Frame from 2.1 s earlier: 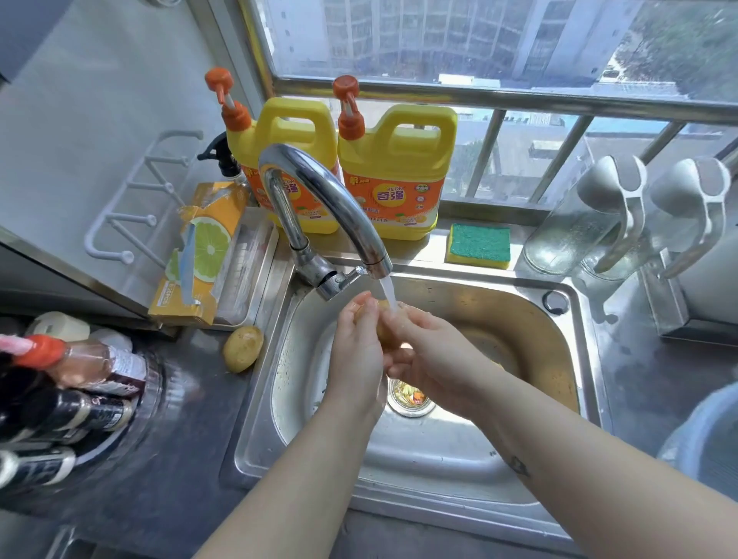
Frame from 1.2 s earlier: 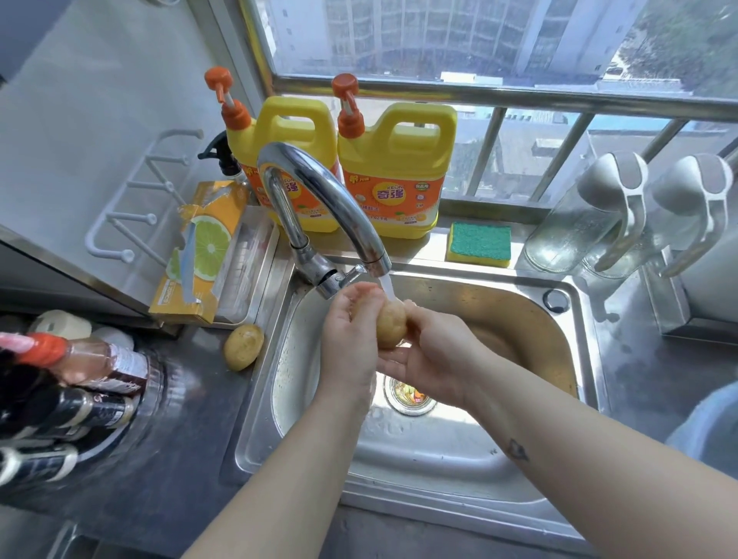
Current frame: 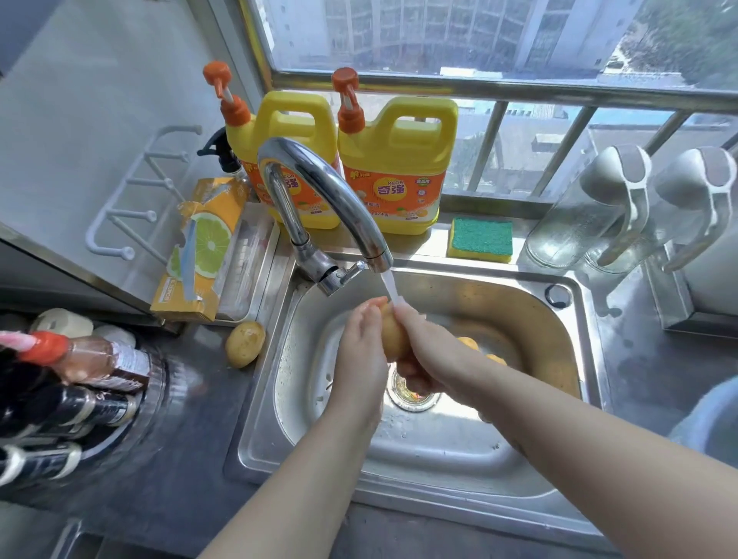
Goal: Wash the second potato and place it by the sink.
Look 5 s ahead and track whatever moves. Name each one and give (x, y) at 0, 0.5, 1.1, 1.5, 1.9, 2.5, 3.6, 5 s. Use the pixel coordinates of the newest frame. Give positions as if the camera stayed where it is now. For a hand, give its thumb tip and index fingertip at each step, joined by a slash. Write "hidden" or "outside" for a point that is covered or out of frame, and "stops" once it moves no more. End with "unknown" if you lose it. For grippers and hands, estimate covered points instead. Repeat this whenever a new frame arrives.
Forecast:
left hand: (376, 307)/(392, 304) (379, 310)/(395, 312) (397, 310)/(394, 302) (384, 323)/(395, 315) (411, 312)/(395, 305) (359, 308)/(389, 304) (364, 301)/(396, 306) (384, 318)/(399, 311)
right hand: (394, 301)/(389, 339) (384, 318)/(388, 305) (408, 294)/(400, 344) (369, 336)/(381, 306) (412, 295)/(401, 324) (383, 304)/(367, 314) (394, 296)/(383, 308) (376, 338)/(390, 300)

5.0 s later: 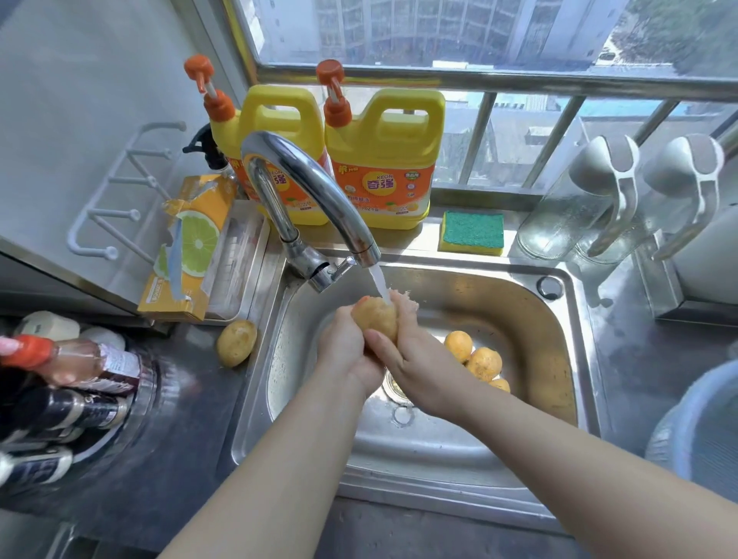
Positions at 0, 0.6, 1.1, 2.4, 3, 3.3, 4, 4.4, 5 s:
large yellow potato: (376, 319) (382, 318) (400, 312) (370, 314) (392, 307) (392, 305) (375, 315) (388, 305) (418, 304)
left hand: (375, 313)/(391, 306) (366, 295)/(372, 300) (372, 301)/(389, 295) (360, 288)/(366, 287) (375, 294)/(401, 297) (366, 288)/(399, 297) (349, 301)/(402, 318) (363, 303)/(377, 301) (417, 325)/(410, 319)
right hand: (367, 333)/(381, 296) (390, 296)/(372, 308) (414, 295)/(393, 320) (388, 286)/(358, 342) (401, 335)/(404, 291) (370, 319)/(379, 283) (375, 328)/(373, 290) (394, 296)/(384, 294) (426, 303)/(416, 294)

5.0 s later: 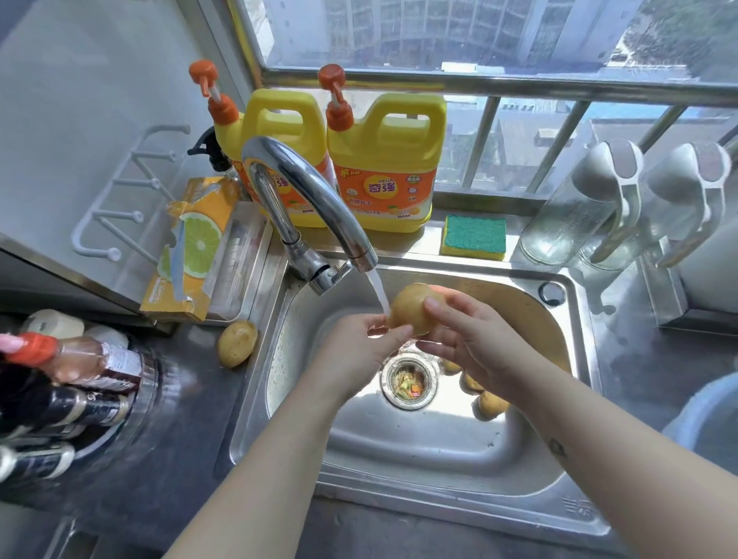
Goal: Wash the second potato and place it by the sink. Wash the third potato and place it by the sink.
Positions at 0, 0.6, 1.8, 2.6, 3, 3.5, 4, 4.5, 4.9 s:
large yellow potato: (416, 309) (377, 343) (216, 384) (203, 386) stops
small yellow potato: (492, 405) (492, 405) (492, 405) (487, 435) (486, 444) (417, 386) (390, 322) (391, 314) (398, 303)
left hand: (415, 330)/(408, 323) (400, 361)/(383, 325) (238, 392)/(193, 376) (410, 416)/(402, 395) (410, 407)/(402, 388) (385, 376)/(387, 375) (406, 315)/(409, 311) (364, 294)/(392, 296) (402, 306)/(405, 285)
right hand: (424, 308)/(415, 299) (409, 332)/(404, 332) (381, 397)/(379, 403) (484, 424)/(486, 424) (497, 451)/(493, 439) (415, 392)/(423, 390) (392, 286)/(387, 315) (377, 312)/(386, 290) (402, 282)/(382, 299)

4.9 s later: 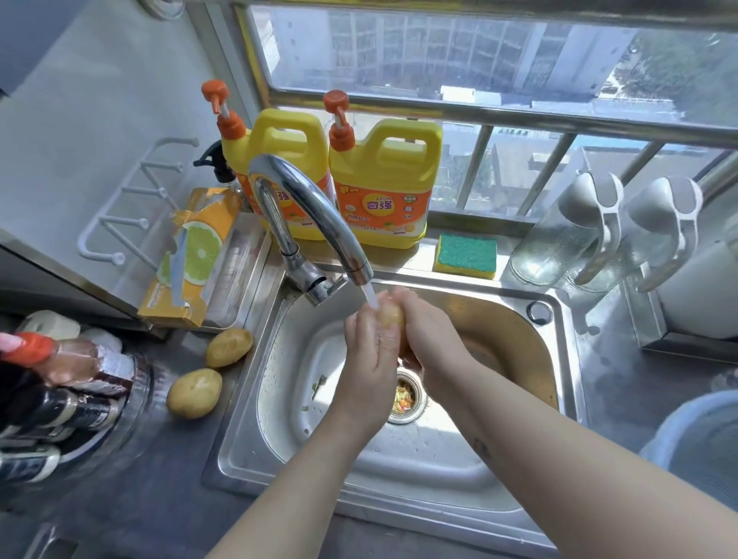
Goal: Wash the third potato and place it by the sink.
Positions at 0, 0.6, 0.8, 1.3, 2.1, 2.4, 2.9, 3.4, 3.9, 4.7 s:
small yellow potato: (391, 316) (383, 315) (382, 325) (380, 321) (382, 335) (374, 330) (384, 328) (384, 327) (388, 320) (380, 320)
left hand: (395, 320)/(399, 299) (363, 311)/(391, 322) (367, 305)/(378, 305) (374, 306)/(378, 299) (393, 319)/(390, 313) (360, 319)/(379, 316) (396, 318)/(396, 306) (365, 306)/(390, 306) (362, 307)/(387, 304) (353, 300)/(378, 299)
right hand: (395, 296)/(376, 312) (359, 326)/(363, 289) (372, 301)/(366, 306) (380, 304)/(367, 291) (388, 314)/(367, 320) (368, 339)/(370, 305) (398, 306)/(369, 311) (376, 306)/(377, 303) (374, 337)/(378, 299) (375, 311)/(365, 302)

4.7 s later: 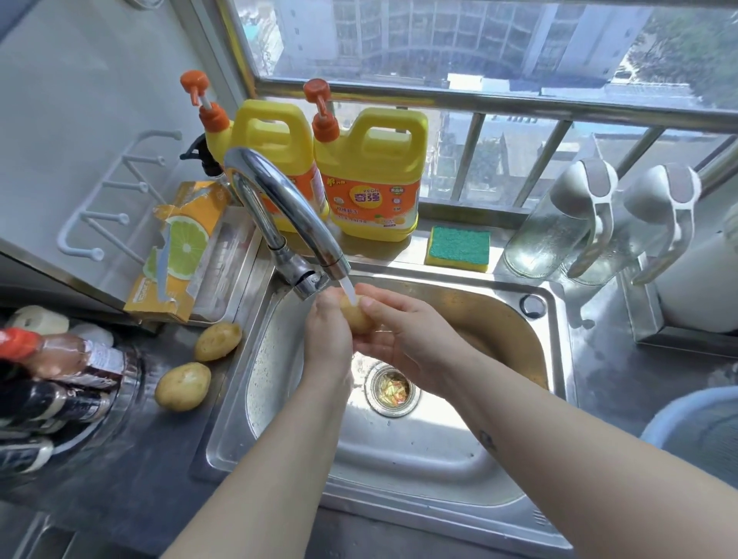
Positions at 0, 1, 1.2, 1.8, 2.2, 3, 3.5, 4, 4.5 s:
left hand: (337, 294)/(363, 293) (342, 299)/(360, 298) (357, 306)/(364, 309) (334, 297)/(360, 296) (319, 305)/(357, 311) (325, 301)/(358, 317) (331, 301)/(359, 317) (385, 302)/(363, 296) (336, 313)/(362, 313)
right hand: (357, 305)/(347, 296) (356, 294)/(359, 304) (365, 294)/(350, 322) (372, 289)/(360, 321) (347, 300)/(335, 298) (346, 298)/(342, 326) (347, 330)/(347, 292) (387, 284)/(363, 309) (339, 327)/(347, 295)

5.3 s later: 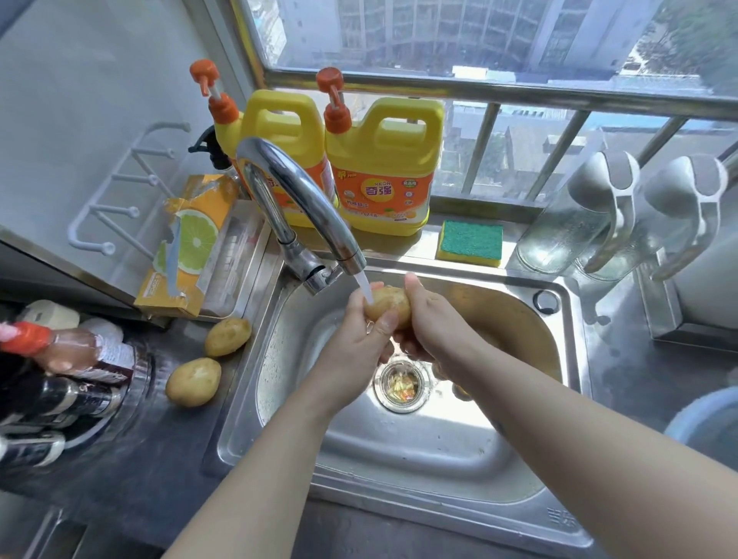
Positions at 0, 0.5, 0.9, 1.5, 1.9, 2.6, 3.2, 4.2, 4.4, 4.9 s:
small yellow potato: (387, 307) (376, 312) (384, 313) (387, 305) (387, 304) (391, 308) (384, 328) (365, 317) (368, 306) (361, 316)
left hand: (399, 306)/(389, 289) (348, 285)/(388, 297) (373, 297)/(379, 292) (375, 293)/(389, 292) (386, 287)/(387, 281) (357, 300)/(375, 295) (381, 304)/(404, 309) (343, 306)/(371, 305) (339, 302)/(365, 293) (342, 305)/(358, 293)
right hand: (409, 275)/(382, 316) (381, 298)/(368, 296) (382, 299)/(371, 297) (388, 297)/(378, 295) (392, 292)/(378, 300) (382, 314)/(396, 293) (382, 358)/(373, 309) (354, 339)/(369, 287) (347, 314)/(362, 284) (367, 303)/(361, 288)

